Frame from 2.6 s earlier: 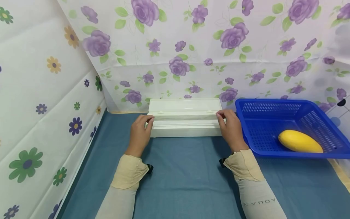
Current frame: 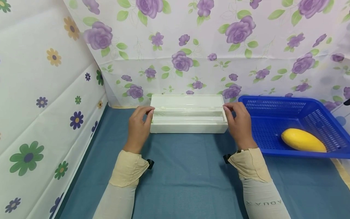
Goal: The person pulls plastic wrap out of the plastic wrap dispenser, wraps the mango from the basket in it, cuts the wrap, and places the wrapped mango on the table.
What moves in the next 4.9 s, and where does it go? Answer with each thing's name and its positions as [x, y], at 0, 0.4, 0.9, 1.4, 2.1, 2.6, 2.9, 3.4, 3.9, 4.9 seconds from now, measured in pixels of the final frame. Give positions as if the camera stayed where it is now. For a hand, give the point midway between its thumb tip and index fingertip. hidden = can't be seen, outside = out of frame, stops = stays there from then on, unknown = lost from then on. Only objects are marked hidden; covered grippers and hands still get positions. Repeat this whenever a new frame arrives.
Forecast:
right hand: [221, 107] [222, 107] [223, 106] [224, 105] [224, 104] [225, 104] [225, 104] [226, 103] [227, 103] [229, 102]

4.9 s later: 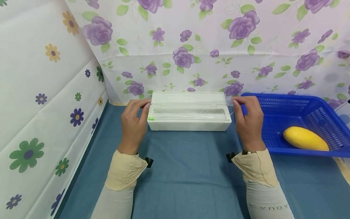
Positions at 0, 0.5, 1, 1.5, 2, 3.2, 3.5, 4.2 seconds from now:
clear plastic wrap sheet: [191, 107] [191, 107] [191, 111] [193, 118] [193, 128] [189, 143] stops
left hand: [149, 103] [148, 103] [148, 110] [150, 124] [151, 140] [152, 164] [153, 164] [156, 160]
right hand: [231, 100] [231, 100] [233, 106] [235, 115] [235, 129] [223, 164] [221, 164] [218, 163]

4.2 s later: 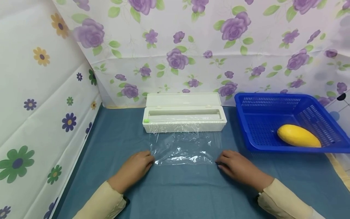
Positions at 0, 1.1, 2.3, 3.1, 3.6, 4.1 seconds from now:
yellow mango: [299, 137] [299, 137] [298, 136] [297, 133] [296, 131] [291, 125]
right hand: [214, 163] [272, 134] [288, 131] [289, 132] [287, 129] [279, 122]

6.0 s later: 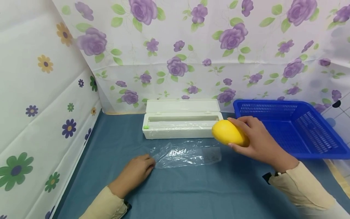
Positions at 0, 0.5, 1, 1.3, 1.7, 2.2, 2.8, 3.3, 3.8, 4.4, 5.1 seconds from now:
yellow mango: [232, 134] [212, 139] [198, 143] [189, 146] [184, 148] [184, 148] [183, 147] [183, 147] [183, 146] [184, 146] [187, 144]
clear plastic wrap sheet: [185, 153] [184, 153] [182, 156] [180, 158] [177, 160] [177, 160] [177, 157] [179, 153] [180, 149] [184, 145] [187, 143]
left hand: [153, 166] [153, 166] [153, 166] [153, 166] [154, 167] [154, 166] [152, 159] [150, 153] [151, 145] [178, 150] [179, 143]
right hand: [226, 132] [205, 139] [192, 142] [184, 145] [180, 148] [179, 148] [182, 150] [183, 147] [184, 146] [183, 144] [187, 142]

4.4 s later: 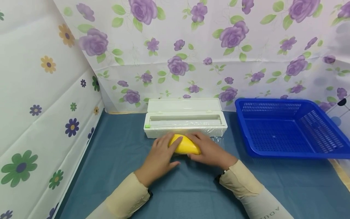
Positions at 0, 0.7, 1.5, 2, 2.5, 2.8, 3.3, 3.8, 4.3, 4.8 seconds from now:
yellow mango: [185, 145] [187, 143] [187, 139] [187, 136] [187, 134] [186, 133] [186, 131] [186, 128] [186, 126] [186, 125]
clear plastic wrap sheet: [185, 144] [187, 142] [187, 139] [186, 138] [185, 136] [186, 135] [186, 133] [186, 129] [186, 126] [186, 125]
left hand: [179, 149] [179, 142] [181, 137] [180, 131] [181, 129] [177, 122] [181, 131] [178, 129] [176, 125] [175, 124]
right hand: [184, 143] [188, 141] [196, 129] [184, 144] [186, 137] [187, 135] [185, 132] [185, 129] [188, 126] [194, 125]

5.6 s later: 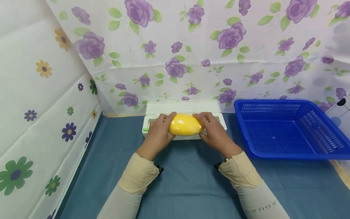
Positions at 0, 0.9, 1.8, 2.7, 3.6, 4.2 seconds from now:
yellow mango: [185, 125] [187, 120] [186, 118] [186, 117] [186, 117] [187, 113]
clear plastic wrap sheet: [185, 125] [187, 120] [186, 119] [186, 118] [186, 117] [187, 115]
left hand: [174, 124] [173, 118] [173, 117] [172, 116] [172, 116] [172, 113]
right hand: [193, 123] [194, 118] [194, 117] [195, 116] [196, 115] [197, 112]

